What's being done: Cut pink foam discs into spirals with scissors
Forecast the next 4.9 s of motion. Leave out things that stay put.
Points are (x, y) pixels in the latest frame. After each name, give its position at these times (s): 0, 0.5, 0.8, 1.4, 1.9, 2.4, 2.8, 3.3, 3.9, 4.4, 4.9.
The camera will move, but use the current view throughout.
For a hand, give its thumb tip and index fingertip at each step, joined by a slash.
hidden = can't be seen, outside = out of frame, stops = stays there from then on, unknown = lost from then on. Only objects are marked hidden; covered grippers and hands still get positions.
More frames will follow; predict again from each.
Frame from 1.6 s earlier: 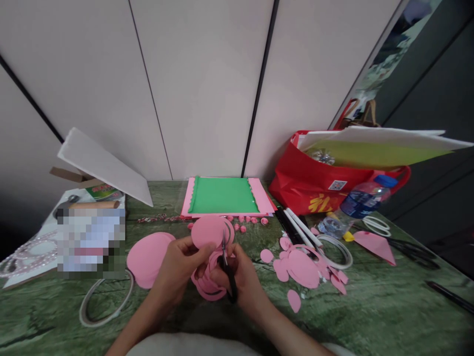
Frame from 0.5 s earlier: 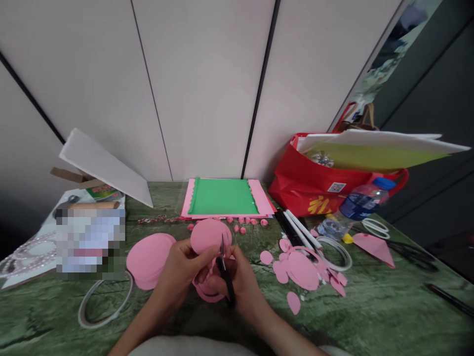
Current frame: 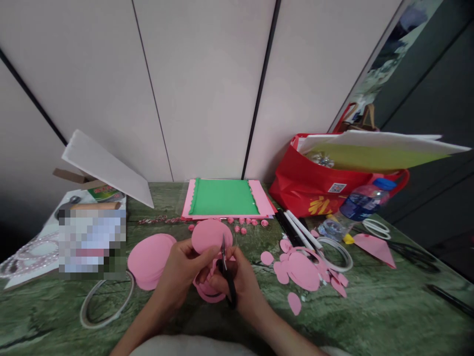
left hand: (221, 249)/(211, 263) (220, 246)/(210, 257) (220, 248)/(212, 259) (221, 251)/(213, 258) (217, 244)/(211, 254) (219, 252)/(210, 260) (218, 249)/(207, 259) (215, 240)/(208, 250) (221, 251)/(210, 259) (220, 248)/(210, 259) (219, 250)/(211, 255)

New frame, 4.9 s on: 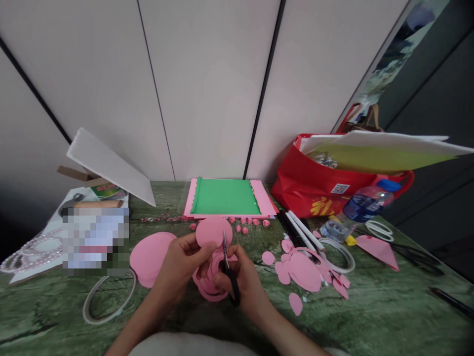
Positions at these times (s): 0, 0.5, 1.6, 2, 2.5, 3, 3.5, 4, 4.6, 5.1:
left hand: (221, 248)/(213, 253) (218, 240)/(211, 249) (222, 248)/(216, 254) (220, 248)/(213, 253) (216, 245)/(208, 250) (222, 244)/(217, 259) (220, 243)/(213, 259) (223, 246)/(215, 265) (221, 243)/(216, 260) (214, 235)/(211, 252)
right hand: (208, 279)/(228, 263) (209, 277)/(226, 263) (208, 282)/(228, 258) (208, 282)/(228, 259) (209, 279)/(228, 259) (208, 277)/(225, 263) (206, 281)/(223, 263) (208, 276)/(227, 260) (210, 275)/(228, 261) (213, 269)/(225, 263)

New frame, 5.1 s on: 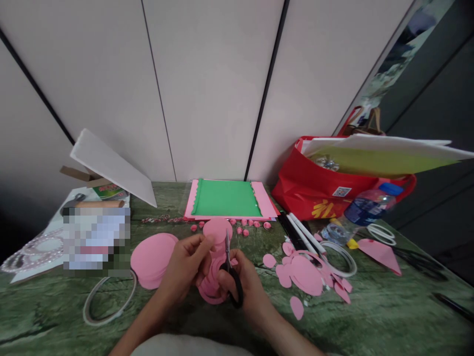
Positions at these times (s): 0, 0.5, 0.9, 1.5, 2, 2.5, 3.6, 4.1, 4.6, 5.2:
left hand: (216, 236)/(213, 254) (223, 245)/(218, 264) (223, 245)/(220, 264) (223, 246)/(219, 265) (221, 243)/(216, 262) (213, 235)/(208, 255) (223, 244)/(217, 264) (220, 242)/(217, 260) (211, 234)/(203, 258) (220, 244)/(212, 266)
right hand: (215, 271)/(227, 265) (212, 280)/(228, 264) (211, 278)/(230, 264) (213, 278)/(228, 263) (214, 274)/(229, 263) (216, 271)/(229, 264) (213, 279)/(229, 262) (213, 276)/(229, 263) (214, 277)/(227, 267) (209, 289)/(228, 270)

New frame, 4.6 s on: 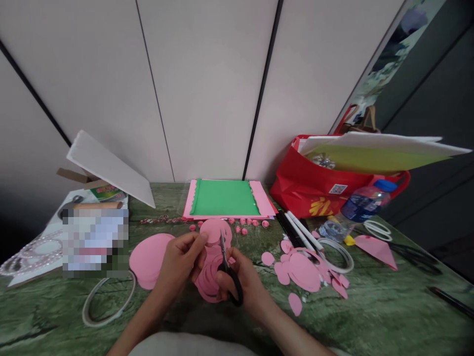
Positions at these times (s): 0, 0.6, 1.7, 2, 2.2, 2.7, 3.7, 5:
black-handled scissors: (227, 268) (225, 270) (226, 269) (225, 269) (225, 269) (229, 267) (226, 268) (239, 248)
pink foam disc: (215, 235) (215, 237) (215, 238) (214, 239) (215, 240) (217, 240) (214, 242) (216, 273)
left hand: (209, 234)/(201, 257) (218, 243)/(210, 265) (210, 235)/(202, 258) (213, 238)/(209, 256) (217, 242)/(208, 264) (219, 244)/(208, 265) (207, 235)/(202, 257) (190, 239)/(190, 253)
right hand: (212, 276)/(225, 266) (207, 287)/(226, 269) (209, 281)/(228, 270) (209, 283)/(227, 272) (208, 287)/(230, 271) (211, 281)/(230, 266) (210, 279)/(227, 269) (231, 250)/(235, 238)

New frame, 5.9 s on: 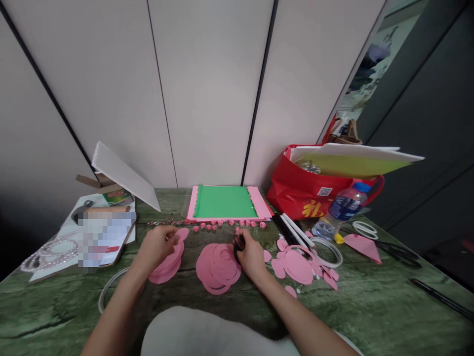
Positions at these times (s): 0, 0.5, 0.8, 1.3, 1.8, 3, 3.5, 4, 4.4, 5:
black-handled scissors: (238, 242) (243, 239) (268, 230) (257, 232) (246, 239) (246, 242) (229, 263) (231, 259) stops
pink foam disc: (171, 258) (171, 258) (167, 248) (168, 249) (170, 250) (221, 236) (207, 215) (212, 220) stops
small pink foam oval: (206, 237) (233, 243) (243, 240) (258, 236) (272, 232) stops
right hand: (232, 245)/(234, 237) (234, 240)/(238, 234) (273, 234)/(269, 225) (244, 229)/(246, 226) (231, 241)/(236, 237) (227, 244)/(233, 237) (213, 275)/(220, 257) (215, 272)/(222, 255) (216, 268)/(222, 255) (213, 267)/(223, 257)

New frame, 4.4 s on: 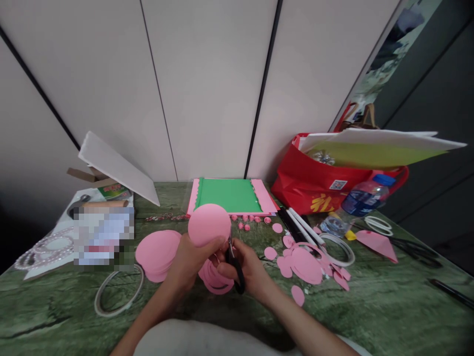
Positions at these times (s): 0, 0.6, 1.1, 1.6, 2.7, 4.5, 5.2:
black-handled scissors: (233, 261) (232, 259) (234, 259) (234, 259) (235, 258) (242, 253) (238, 253)
pink foam disc: (210, 225) (210, 226) (211, 225) (212, 222) (213, 224) (228, 219) (220, 215)
left hand: (224, 241)/(223, 247) (225, 242)/(221, 249) (224, 243)/(220, 253) (224, 238)/(223, 253) (225, 241)/(220, 258) (206, 270)/(206, 255) (226, 225)/(226, 234)
right hand: (216, 272)/(223, 256) (213, 271)/(224, 258) (215, 271)/(225, 256) (214, 270)/(225, 258) (215, 268)/(226, 256) (224, 251)/(232, 250) (218, 262)/(229, 253)

